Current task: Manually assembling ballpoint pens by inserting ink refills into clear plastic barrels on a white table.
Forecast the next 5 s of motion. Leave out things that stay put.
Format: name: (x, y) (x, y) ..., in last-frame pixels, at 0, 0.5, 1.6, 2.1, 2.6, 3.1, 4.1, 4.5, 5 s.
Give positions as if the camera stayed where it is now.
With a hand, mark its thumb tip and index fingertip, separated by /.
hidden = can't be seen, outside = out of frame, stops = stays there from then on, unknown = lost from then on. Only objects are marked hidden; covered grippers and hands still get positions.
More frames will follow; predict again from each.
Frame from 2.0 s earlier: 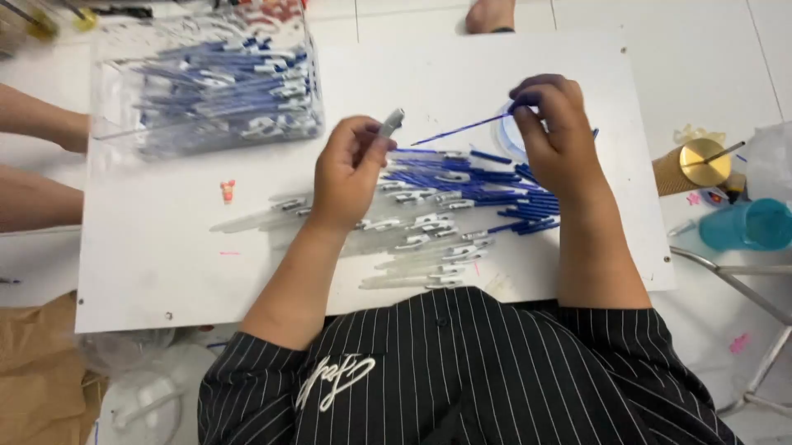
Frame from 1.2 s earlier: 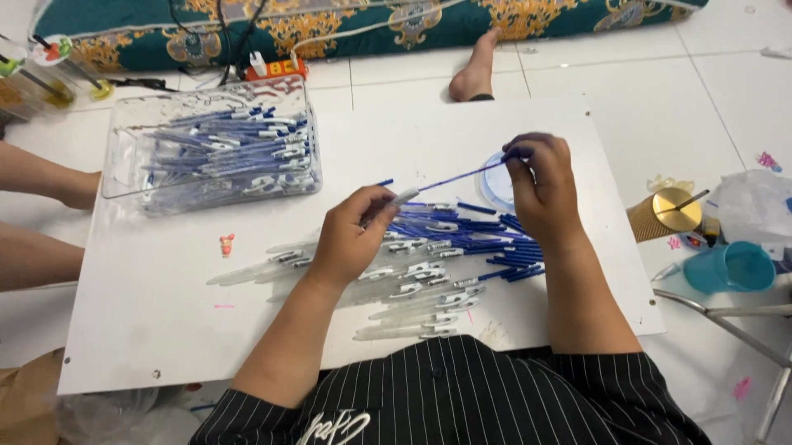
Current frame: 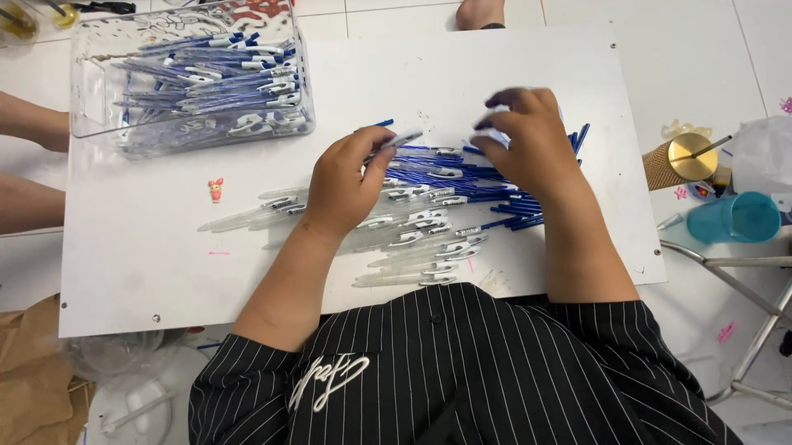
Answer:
clear pen barrel with white clip: (394, 143) (395, 145) (399, 157) (404, 157) hidden hidden hidden hidden hidden
clear pen barrel with white clip: hidden hidden hidden hidden (412, 153) (412, 153) (400, 153) (394, 142) (411, 126)
short dark blue pen plunger: (475, 151) (462, 125) (439, 149) (434, 155) hidden hidden hidden hidden hidden
left hand: (390, 149)/(394, 137) (392, 150)/(397, 136) (391, 166)/(404, 135) (394, 167)/(411, 142) (233, 108)/(247, 54) (374, 146)/(377, 132) (358, 156)/(379, 145) (364, 149)/(376, 140) (358, 135)/(378, 126)
right hand: (481, 140)/(479, 129) (474, 127)/(468, 120) (455, 143)/(448, 136) (447, 145)/(440, 147) (479, 110)/(483, 82) (534, 97)/(536, 91) (528, 114)/(530, 106) (512, 103)/(515, 90) (489, 116)/(483, 110)

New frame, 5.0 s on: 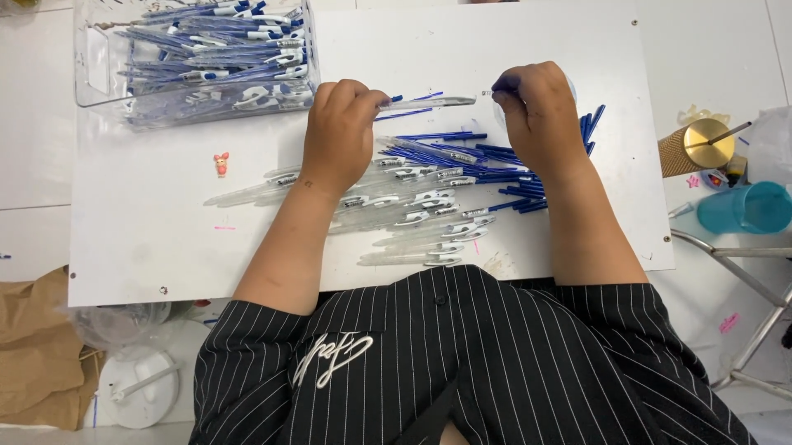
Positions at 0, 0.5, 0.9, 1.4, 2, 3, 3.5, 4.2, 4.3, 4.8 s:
clear pen barrel with white clip: (421, 104) (420, 106) (422, 107) (424, 109) (425, 107) (407, 91) (419, 107) (414, 94) (414, 96) (417, 107)
thin blue ink refill: hidden hidden hidden hidden hidden (499, 79) (479, 99) hidden hidden hidden
short dark blue pen plunger: hidden hidden hidden hidden hidden (466, 140) (466, 140) (468, 121) (480, 98) (485, 98)
left hand: (366, 112)/(387, 103) (368, 118)/(386, 103) (380, 116)/(396, 104) (385, 126)/(402, 113) (386, 116)/(401, 108) (364, 115)/(381, 96) (382, 121)/(396, 107) stops
right hand: (503, 95)/(497, 88) (486, 101)/(481, 96) (485, 100)/(479, 92) (480, 89)/(465, 91) (486, 85)/(463, 121) (541, 73)/(538, 63) (479, 105)/(474, 86) (485, 123)/(483, 113) (494, 102)/(490, 97) (499, 95)/(494, 93)

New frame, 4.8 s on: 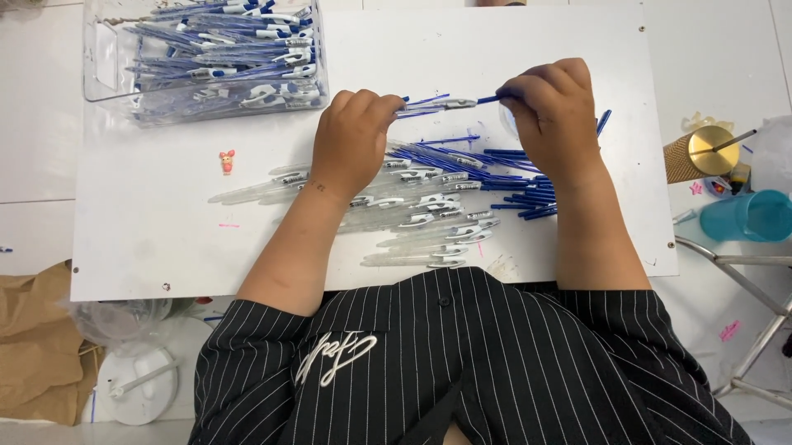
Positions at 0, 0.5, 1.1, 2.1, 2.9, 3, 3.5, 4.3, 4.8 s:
clear pen barrel with white clip: (424, 106) (431, 108) (433, 117) (245, 53) stops
clear pen barrel with white clip: (441, 153) (441, 153) (441, 153) (436, 153) (424, 110) (424, 110) (439, 114) (435, 116) (433, 92)
left hand: (386, 117)/(399, 105) (396, 119)/(405, 108) (403, 119)/(409, 117) (394, 145)/(405, 133) (380, 125)/(389, 116) (381, 123)/(390, 115) (390, 121)/(401, 111) (385, 123)/(397, 114) (385, 111)/(390, 105)
right hand: (508, 96)/(502, 94) (491, 101)/(497, 79) (499, 91)/(487, 129) (559, 79)/(555, 74) (546, 115)/(561, 112) (542, 120)/(557, 116) (525, 82)/(524, 79) (495, 108)/(490, 103) (472, 159)/(468, 137)

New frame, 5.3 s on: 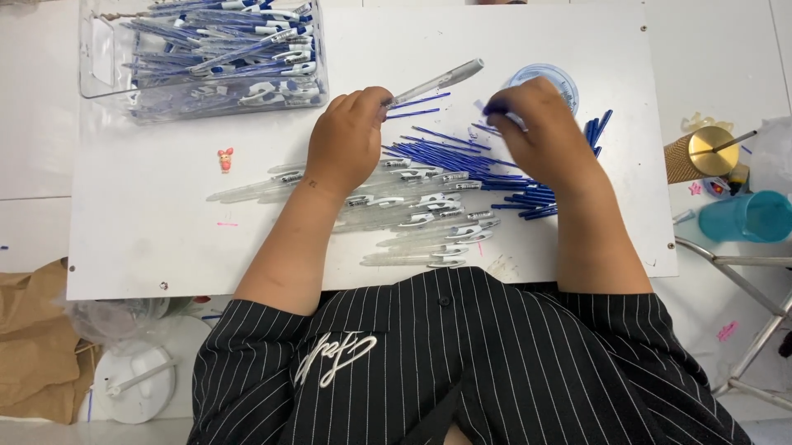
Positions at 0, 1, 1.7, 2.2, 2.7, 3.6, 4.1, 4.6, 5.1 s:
clear pen barrel with white clip: (431, 85) (443, 103) (440, 99) (442, 100) (445, 105) (444, 99) (444, 104) (441, 112) (446, 102)
thin blue ink refill: (490, 130) (578, 65) (543, 52) (545, 56) (550, 73) (437, 101) hidden hidden hidden
short dark blue pen plunger: hidden (514, 130) (511, 122) (509, 117) (546, 76) (545, 66) (515, 93) (498, 110) (506, 95)
left hand: (377, 115)/(388, 101) (390, 118)/(398, 107) (392, 116)/(397, 107) (390, 116)/(397, 107) (394, 119)/(401, 113) (393, 120)/(400, 109) stops
right hand: (491, 119)/(490, 110) (593, 64)/(616, 54) (507, 110)/(509, 91) (508, 133)/(512, 117) (545, 90)/(536, 68) (541, 87)/(571, 20) (512, 102)/(519, 84) (495, 111)/(486, 98) (513, 93)/(515, 95)

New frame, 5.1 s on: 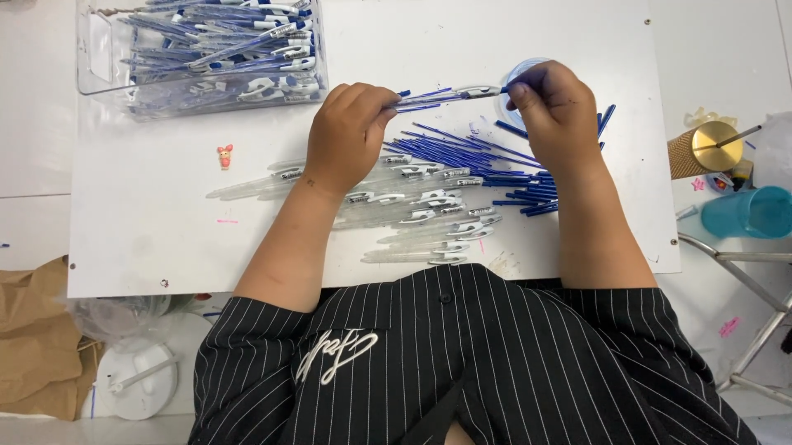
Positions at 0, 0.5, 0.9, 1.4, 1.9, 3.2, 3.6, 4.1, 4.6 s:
clear pen barrel with white clip: (445, 96) (448, 105) (451, 107) (247, 28) stops
clear pen barrel with white clip: hidden hidden hidden (328, 157) (328, 157) (346, 152) (376, 138) (385, 127) (405, 125)
left hand: (390, 111)/(396, 102) (395, 115)/(402, 115) (399, 122)/(405, 123) (232, 47)/(222, 26) (266, 49)/(263, 29) (353, 153)/(344, 145) (378, 135)/(372, 134) (387, 129)/(382, 120) (410, 122)/(409, 116)
right hand: (513, 87)/(515, 89) (515, 85)/(508, 109) (523, 74)/(512, 114) (582, 47)/(552, 48) (542, 70)/(546, 63) (549, 100)/(564, 92) (541, 94)/(546, 89) (528, 104)/(531, 97) (492, 99)/(493, 89)

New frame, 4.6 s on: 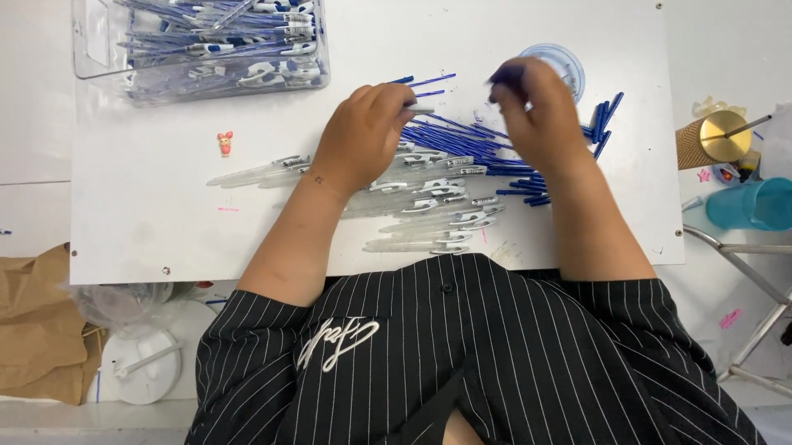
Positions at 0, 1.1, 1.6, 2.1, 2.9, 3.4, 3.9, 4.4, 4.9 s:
clear pen barrel with white clip: (406, 114) (424, 122) (412, 109) (407, 104) (419, 121) (414, 104) (425, 117) (428, 117) (430, 122)
thin blue ink refill: hidden hidden hidden (500, 69) (460, 118) hidden hidden hidden hidden
short dark blue pen plunger: hidden hidden hidden hidden hidden (504, 104) (475, 104) (474, 115) (471, 120)
left hand: (411, 111)/(410, 104) (426, 120)/(430, 114) (415, 107)/(410, 100) (407, 103)/(403, 94) (418, 117)/(426, 110) (412, 107)/(413, 92) (420, 125)/(429, 108) (421, 124)/(429, 106) (423, 132)/(433, 113)
right hand: (497, 87)/(498, 76) (445, 123)/(445, 99) (462, 132)/(463, 121) (515, 100)/(487, 78) (465, 119)/(459, 87) (505, 114)/(506, 103) (473, 113)/(473, 99) (464, 123)/(471, 110) (467, 122)/(466, 108)

